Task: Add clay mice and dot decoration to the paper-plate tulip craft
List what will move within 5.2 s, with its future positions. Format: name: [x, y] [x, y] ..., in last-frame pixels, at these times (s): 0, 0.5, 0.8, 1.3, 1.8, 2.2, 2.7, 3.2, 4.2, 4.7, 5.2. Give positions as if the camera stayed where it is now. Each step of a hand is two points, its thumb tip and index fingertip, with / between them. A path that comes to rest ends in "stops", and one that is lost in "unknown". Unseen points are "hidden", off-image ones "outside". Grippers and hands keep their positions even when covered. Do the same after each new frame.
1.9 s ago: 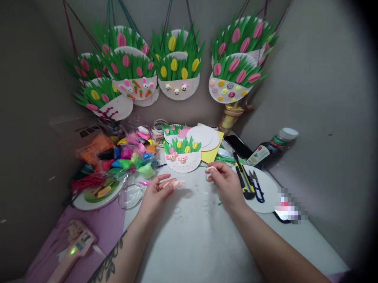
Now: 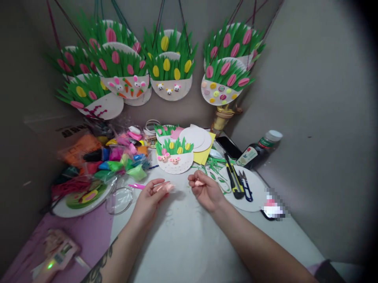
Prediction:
small clear bag of peach clay: [167, 188] [167, 188] [168, 189] [166, 188] [166, 187] [167, 188] [166, 188] [167, 188] [172, 193] stops
small peach clay ball: [198, 183] [199, 175] [200, 176] [195, 182] [192, 177] [193, 180] [193, 176] [193, 178] hidden hidden hidden
left hand: [169, 185]/[164, 181] [168, 185]/[164, 181] [168, 185]/[164, 182] [167, 185]/[163, 182] [167, 185]/[163, 182] [167, 185]/[163, 182] [167, 185]/[163, 182] [167, 185]/[163, 182] [177, 196]/[176, 188] [180, 200]/[180, 190] [176, 193]/[174, 190]
right hand: [197, 173]/[199, 177] [199, 175]/[197, 174] [193, 176]/[195, 176] [192, 173]/[192, 173] [191, 179]/[188, 170] [193, 177]/[192, 175] [193, 175]/[192, 171] [194, 174]/[195, 171] [180, 191]/[179, 188] [178, 196]/[183, 195] [182, 187]/[182, 188]

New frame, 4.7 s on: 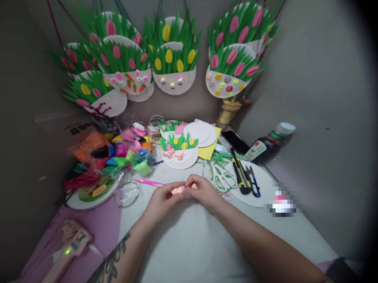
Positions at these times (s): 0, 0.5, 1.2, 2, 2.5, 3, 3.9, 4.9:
small clear bag of peach clay: [178, 190] [176, 189] [178, 193] [174, 194] [179, 201] [168, 210] hidden hidden
left hand: [185, 194]/[185, 185] [181, 188]/[179, 185] [176, 187]/[176, 185] [175, 183]/[172, 188] [183, 190]/[179, 195] [174, 193]/[172, 198] [151, 177]/[169, 165] [133, 188]/[144, 168]
right hand: [182, 190]/[188, 189] [187, 182]/[187, 183] [185, 192]/[183, 194] [186, 191]/[184, 193] [185, 192]/[182, 194] [187, 182]/[183, 181] [148, 238]/[146, 183] [139, 255]/[122, 194]

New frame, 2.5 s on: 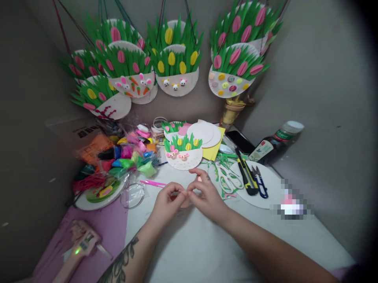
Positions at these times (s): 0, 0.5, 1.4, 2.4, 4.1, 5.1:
small clear bag of peach clay: [185, 202] [174, 210] hidden hidden hidden hidden
small peach clay ball: [200, 179] [196, 186] hidden hidden hidden hidden
left hand: [188, 191]/[185, 195] [180, 193]/[178, 198] [157, 178]/[174, 166] [139, 188]/[150, 169] [142, 184]/[155, 165] [130, 180]/[141, 166]
right hand: [190, 192]/[188, 195] [193, 183]/[188, 181] [155, 238]/[152, 184] [147, 255]/[129, 194] [145, 254]/[118, 202] [148, 251]/[119, 200]

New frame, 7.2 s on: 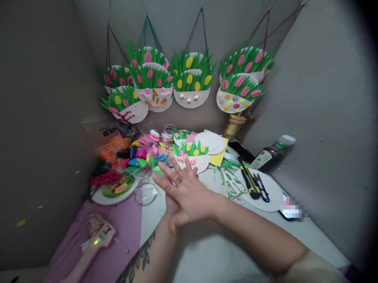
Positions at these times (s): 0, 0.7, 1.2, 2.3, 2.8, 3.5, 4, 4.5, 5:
left hand: [164, 198]/[154, 165] [157, 176]/[166, 160] [162, 173]/[185, 165] [167, 176]/[183, 163] [164, 177]/[182, 159] [166, 175]/[188, 164] [168, 175]/[188, 165] [166, 174]/[190, 166] [170, 172]/[189, 167]
right hand: [166, 236]/[152, 177] [166, 228]/[152, 174] [193, 204]/[187, 189] [182, 212]/[178, 167] [174, 215]/[172, 166] [196, 209]/[189, 161] [191, 201]/[190, 156] [188, 203]/[189, 188] [190, 197]/[189, 189]

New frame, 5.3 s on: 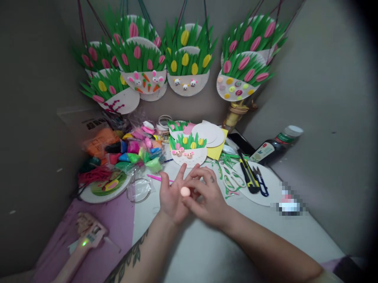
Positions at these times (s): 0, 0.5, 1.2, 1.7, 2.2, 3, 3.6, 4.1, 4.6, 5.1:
small peach clay ball: [185, 191] [196, 178] [197, 178] [198, 180] [199, 177] [187, 191] [185, 193] [192, 199] [171, 181] [175, 181]
plain white half paper plate: [211, 132] [211, 132] [211, 132] [211, 132] [211, 132] [211, 132] [207, 132] [229, 108] [211, 204] [193, 201]
left hand: [164, 169]/[187, 163] [174, 168]/[191, 167] [190, 172]/[193, 169] [192, 173]/[194, 169] [184, 169]/[188, 166] [174, 170]/[192, 168] [176, 175]/[188, 174] [182, 178]/[196, 178] [161, 165]/[175, 162] [157, 167]/[174, 159]
right hand: [185, 197]/[185, 189] [197, 181]/[197, 174] [196, 182]/[196, 174] [193, 185]/[196, 176] [198, 180]/[199, 173] [195, 189]/[192, 175] [209, 129]/[215, 126] [237, 113]/[234, 114] [223, 209]/[222, 201] [203, 212]/[195, 205]

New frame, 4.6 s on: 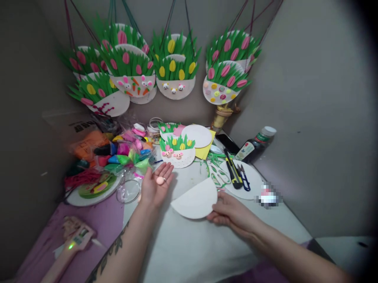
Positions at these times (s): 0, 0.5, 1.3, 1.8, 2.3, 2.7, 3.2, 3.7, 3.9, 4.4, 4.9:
small peach clay ball: [160, 180] [163, 180] [169, 185] [166, 190] [163, 196] [164, 195] [165, 193] [166, 192] [166, 193] [178, 184] [179, 190]
plain white half paper plate: [197, 200] [181, 198] hidden hidden hidden hidden hidden [171, 197] stops
left hand: [150, 166]/[164, 162] [146, 168]/[163, 159] [150, 172]/[168, 164] [146, 172]/[167, 164] [144, 175]/[163, 158] [143, 178]/[161, 158] [144, 176]/[162, 158] [143, 173]/[166, 162] [145, 172]/[170, 164] [146, 169]/[170, 161] [135, 163]/[153, 154]
right hand: [207, 204]/[207, 197] [190, 208]/[182, 202] [171, 190]/[166, 178] [161, 201]/[159, 186] [154, 217]/[153, 165] [150, 224]/[151, 166] [148, 222]/[151, 165] [166, 190]/[160, 170] [167, 203]/[162, 185] [177, 188]/[176, 181] [178, 196]/[177, 189]

